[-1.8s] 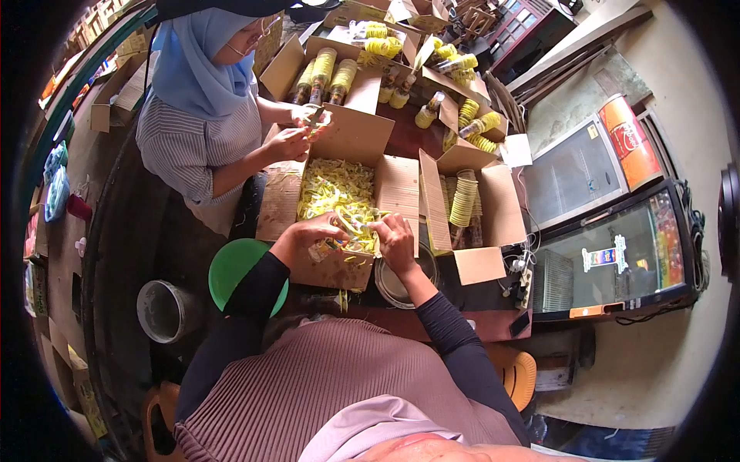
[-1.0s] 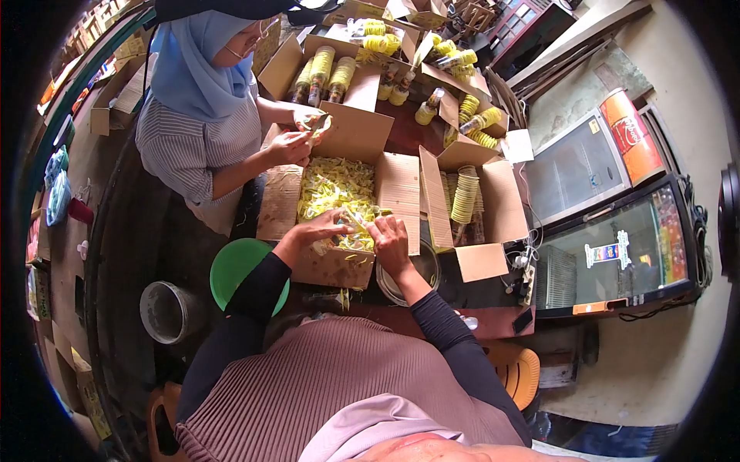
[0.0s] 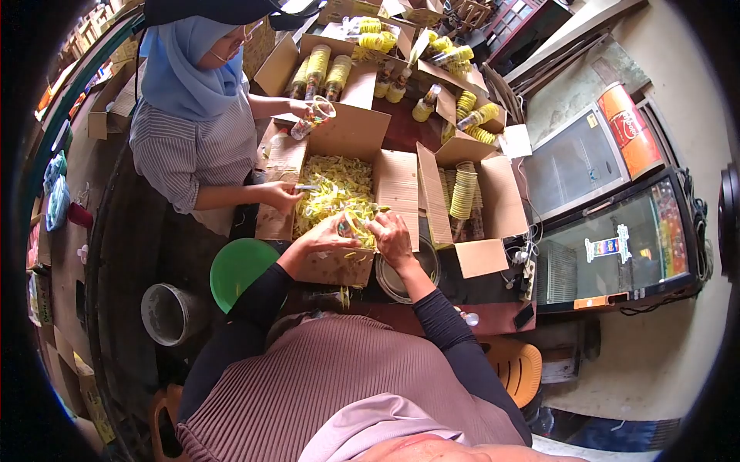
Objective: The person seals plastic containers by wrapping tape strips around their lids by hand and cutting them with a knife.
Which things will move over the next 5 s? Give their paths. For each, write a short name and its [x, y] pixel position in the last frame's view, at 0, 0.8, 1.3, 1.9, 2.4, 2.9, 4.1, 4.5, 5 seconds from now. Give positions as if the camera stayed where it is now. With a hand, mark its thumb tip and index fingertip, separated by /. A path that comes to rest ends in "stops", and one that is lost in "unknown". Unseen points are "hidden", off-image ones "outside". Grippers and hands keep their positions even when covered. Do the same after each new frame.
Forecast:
small knife: [365, 223] [370, 223] [365, 224] [366, 225] [370, 225] [370, 225] [381, 225] [373, 240] [370, 247]
left hand: [357, 244]/[358, 215] [354, 233]/[347, 208] [354, 239]/[353, 220] [353, 238]/[351, 234] [353, 231]/[341, 203] [354, 233]/[349, 218] [360, 245]/[356, 226] [361, 247]/[352, 214] [358, 245]/[358, 232]
right hand: [374, 230]/[368, 224] [380, 228]/[375, 224] [376, 231]/[369, 225] [374, 230]/[370, 224] [379, 229]/[378, 227] [379, 230]/[374, 224] [381, 235]/[384, 232] [385, 245]/[380, 238] [379, 247]/[374, 237]

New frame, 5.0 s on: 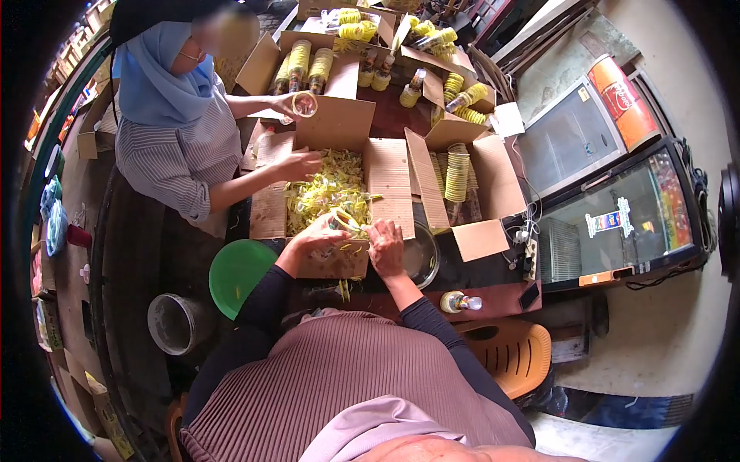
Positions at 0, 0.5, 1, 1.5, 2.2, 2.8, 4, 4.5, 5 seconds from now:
left hand: [350, 236]/[350, 224] [349, 243]/[352, 236] [351, 236]/[343, 217] [350, 227]/[346, 211] [349, 235]/[348, 221] [349, 238]/[348, 220] [352, 237]/[345, 219] [358, 250]/[352, 233] [353, 247]/[348, 221]
right hand: [372, 237]/[366, 227] [370, 233]/[366, 231] [372, 236]/[369, 231] [375, 232]/[372, 229] [372, 230]/[371, 226] [372, 234]/[367, 231] [380, 238]/[376, 235] [377, 240]/[375, 237] [383, 239]/[382, 238]

